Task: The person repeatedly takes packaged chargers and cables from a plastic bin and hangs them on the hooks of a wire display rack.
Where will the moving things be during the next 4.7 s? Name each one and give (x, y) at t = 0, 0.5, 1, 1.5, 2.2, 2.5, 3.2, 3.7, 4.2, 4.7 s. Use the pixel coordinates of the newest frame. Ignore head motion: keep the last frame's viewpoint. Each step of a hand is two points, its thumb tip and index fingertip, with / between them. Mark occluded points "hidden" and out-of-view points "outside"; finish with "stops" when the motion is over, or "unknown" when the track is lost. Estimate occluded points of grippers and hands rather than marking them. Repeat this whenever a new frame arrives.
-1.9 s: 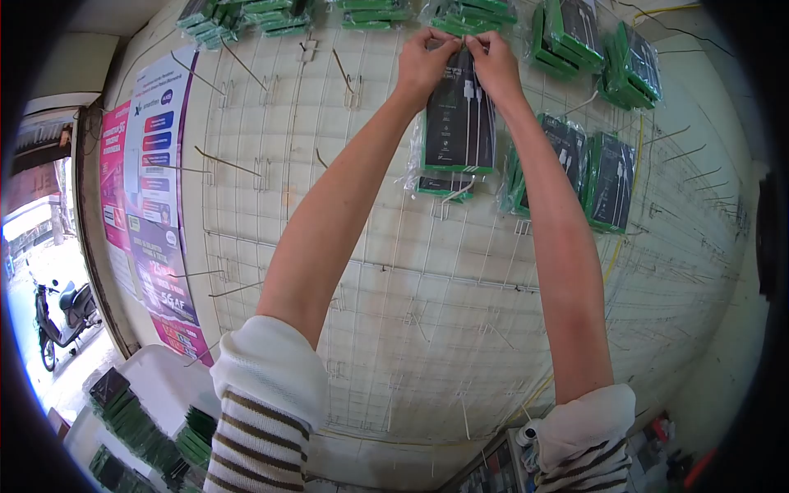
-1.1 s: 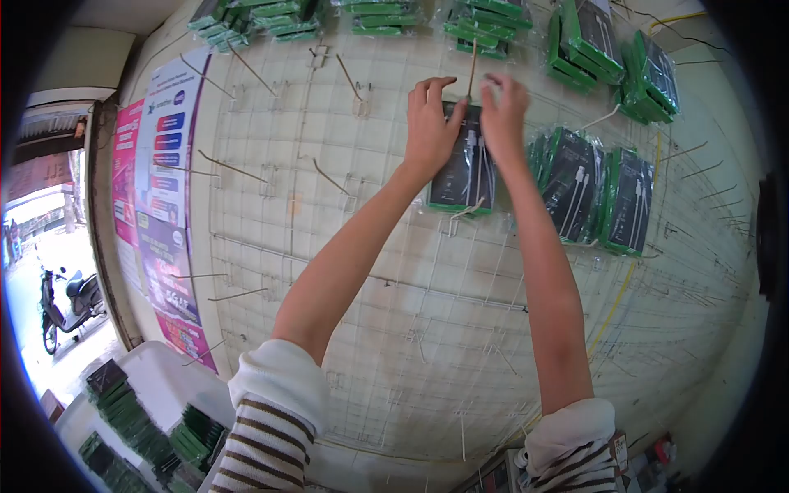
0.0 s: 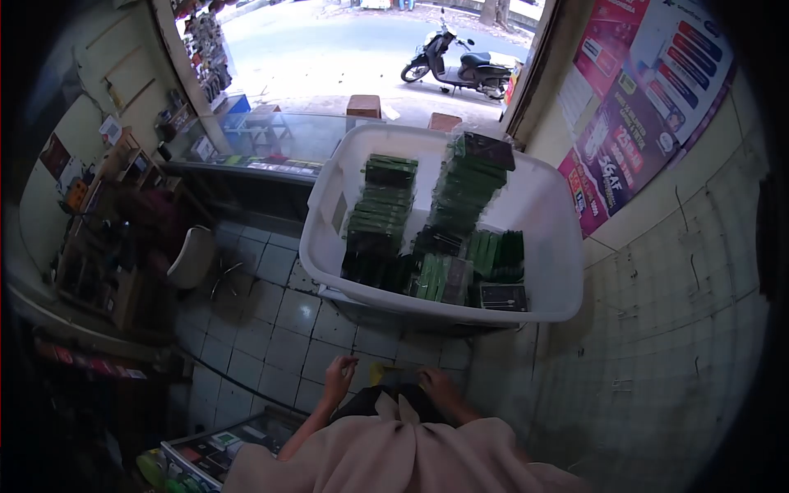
black and green cable pack: (440, 240) (440, 240) (438, 242) (443, 237) (539, 240) (606, 297) hidden hidden hidden hidden
left hand: (354, 363)/(354, 359) (444, 195)/(443, 191) (431, 247)/(417, 237) (432, 238)/(416, 227) (521, 239)/(512, 214) (585, 298)/(592, 266) unknown
right hand: (421, 375)/(421, 372) (468, 208)/(467, 203) (445, 262)/(449, 233) (456, 257)/(451, 225) (531, 270)/(580, 237) (609, 298)/(632, 264) unknown

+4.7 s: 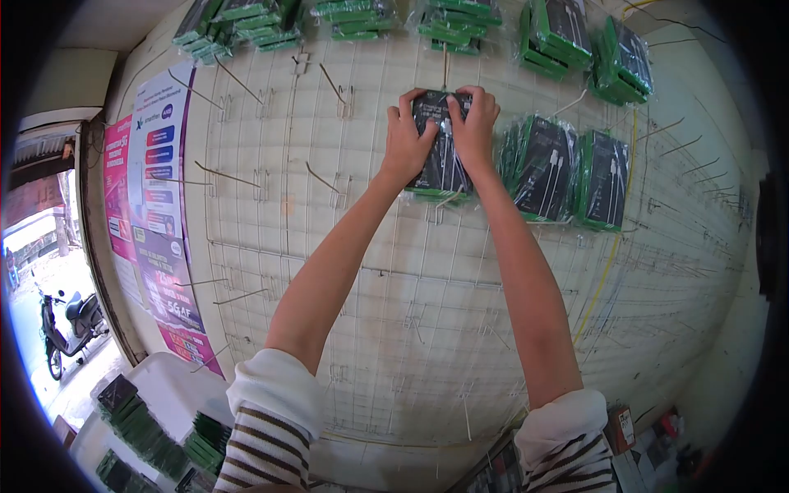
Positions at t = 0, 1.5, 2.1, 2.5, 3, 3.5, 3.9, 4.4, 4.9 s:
black and green cable pack: (188, 486) (188, 486) (186, 481) (195, 488) (184, 480) (137, 427) (192, 399) (320, 395) (428, 336)
left hand: (436, 122)/(422, 91) outside (176, 487)/(170, 492) outside (181, 488)/outside (134, 432)/(125, 434) (193, 409)/(174, 400) (322, 397)/(294, 370) (434, 301)/(423, 291)
right hand: (450, 100)/(461, 90) outside (183, 469)/(175, 464) (212, 485)/(181, 478) (197, 473)/(167, 466) (166, 444)/(134, 406) (189, 381)/(183, 345) (316, 369)/(321, 365) (442, 294)/(452, 290)

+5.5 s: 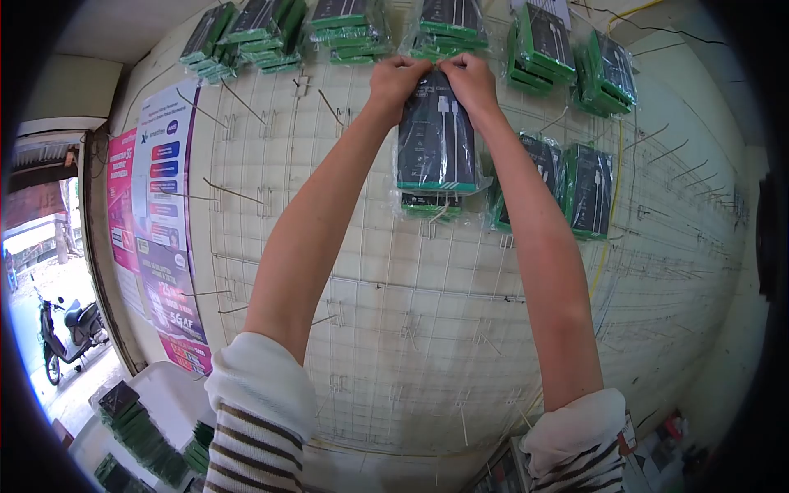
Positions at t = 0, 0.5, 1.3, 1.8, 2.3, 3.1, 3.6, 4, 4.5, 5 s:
black and green cable pack: (438, 133) (433, 161) hidden hidden hidden hidden hidden hidden (427, 162) (427, 162)
black and green cable pack: (191, 491) (191, 491) (191, 491) (191, 491) (191, 491) outside (187, 487) (148, 443) (213, 401) (372, 366)
left hand: (429, 65)/(423, 70) (428, 100)/(422, 100) outside unknown
right hand: (438, 60)/(444, 66) (435, 97)/(441, 98) outside outside (151, 457)/(148, 457) outside/(183, 488) (195, 482)/(179, 475) (161, 442)/(150, 428) (220, 389)/(220, 349) (377, 350)/(385, 328)

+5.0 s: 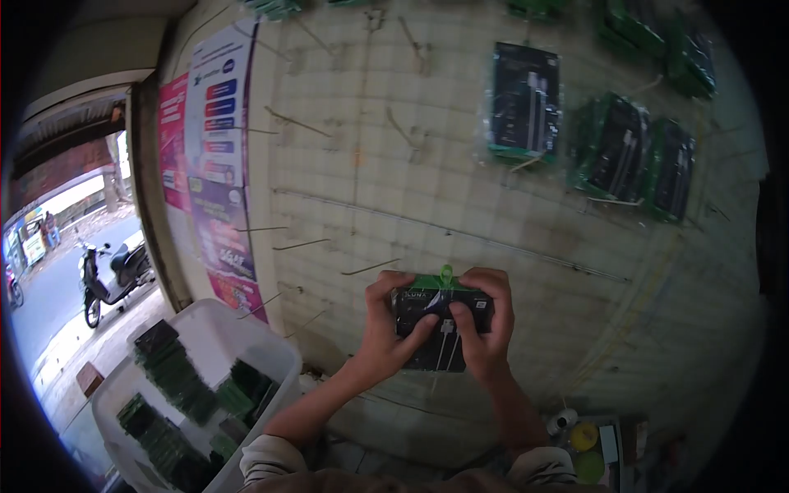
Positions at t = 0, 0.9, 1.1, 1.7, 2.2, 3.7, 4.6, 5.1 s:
black and green cable pack: (441, 320) (649, 137) (638, 142) (625, 150) stops
black and green charger pack: (231, 397) (231, 397) (231, 397) (231, 397) (231, 397) (229, 403) (231, 402) (210, 365)
left hand: (429, 317)/(400, 275) (662, 100)/(640, 63) (652, 105)/(632, 69) (644, 157)/(638, 113) (338, 449)/(338, 442) (225, 413)/(219, 410) (222, 409)/(222, 402) (209, 373)/(207, 369)
right hand: (452, 304)/(466, 280) (673, 96)/(673, 86) (663, 100)/(664, 91) (670, 126)/(675, 115) (379, 470)/(373, 469) (237, 418)/(239, 416) (226, 411)/(230, 397) (213, 372)/(222, 357)

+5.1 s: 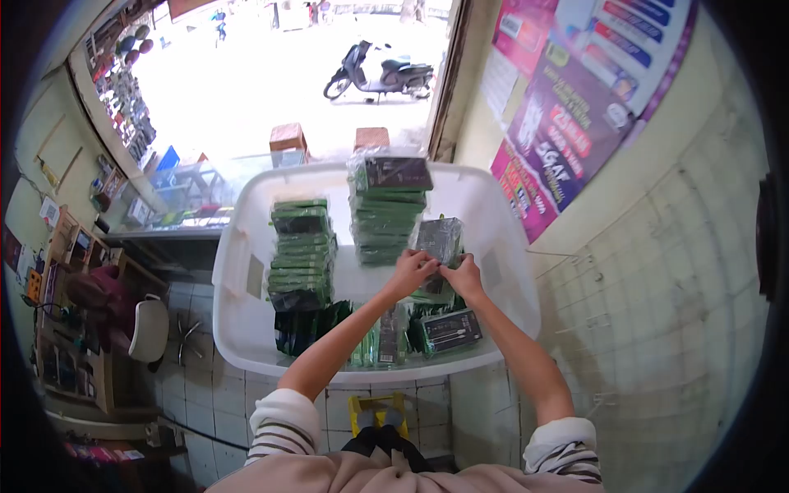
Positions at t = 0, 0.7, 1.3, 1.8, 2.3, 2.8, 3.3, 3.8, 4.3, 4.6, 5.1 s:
black and green charger pack: (438, 250) (511, 330) (717, 389) hidden hidden hidden hidden hidden hidden hidden hidden
left hand: (431, 264)/(432, 256) (514, 351)/(501, 274) (657, 448)/(716, 407) unknown
right hand: (437, 267)/(461, 258) (523, 398)/(571, 351) (679, 445)/(724, 395) unknown

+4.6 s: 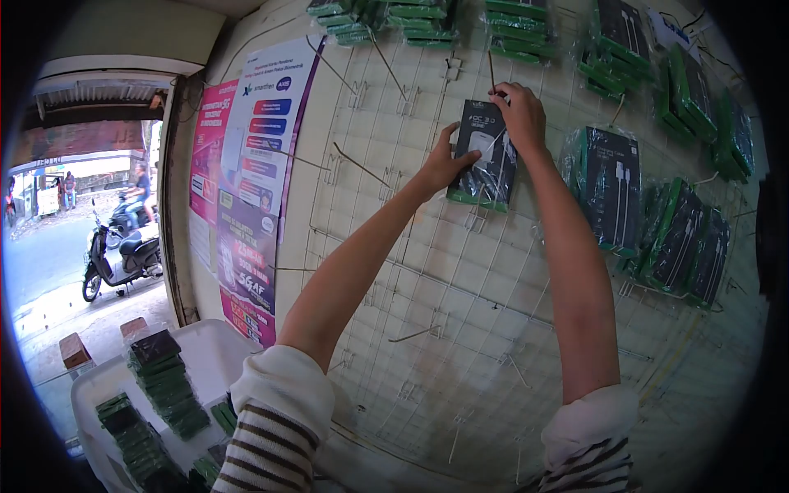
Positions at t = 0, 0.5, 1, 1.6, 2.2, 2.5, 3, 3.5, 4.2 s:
black and green charger pack: (486, 155) (487, 155) (495, 138) (494, 139) (491, 142) (494, 146) (474, 144) hidden hidden
left hand: (484, 154)/(458, 126) (482, 156)/(459, 123) (492, 141)/(470, 110) (487, 138)/(469, 112) (485, 140)/(467, 114) (481, 152)/(465, 125) (369, 192)/(373, 135) outside (183, 385)/(182, 380)
right hand: (493, 97)/(495, 92) (503, 95)/(506, 91) (511, 74)/(512, 70) (507, 79)/(508, 76) (508, 81)/(509, 79) (505, 93)/(510, 79) (394, 208)/(390, 180) outside (193, 386)/(192, 387)

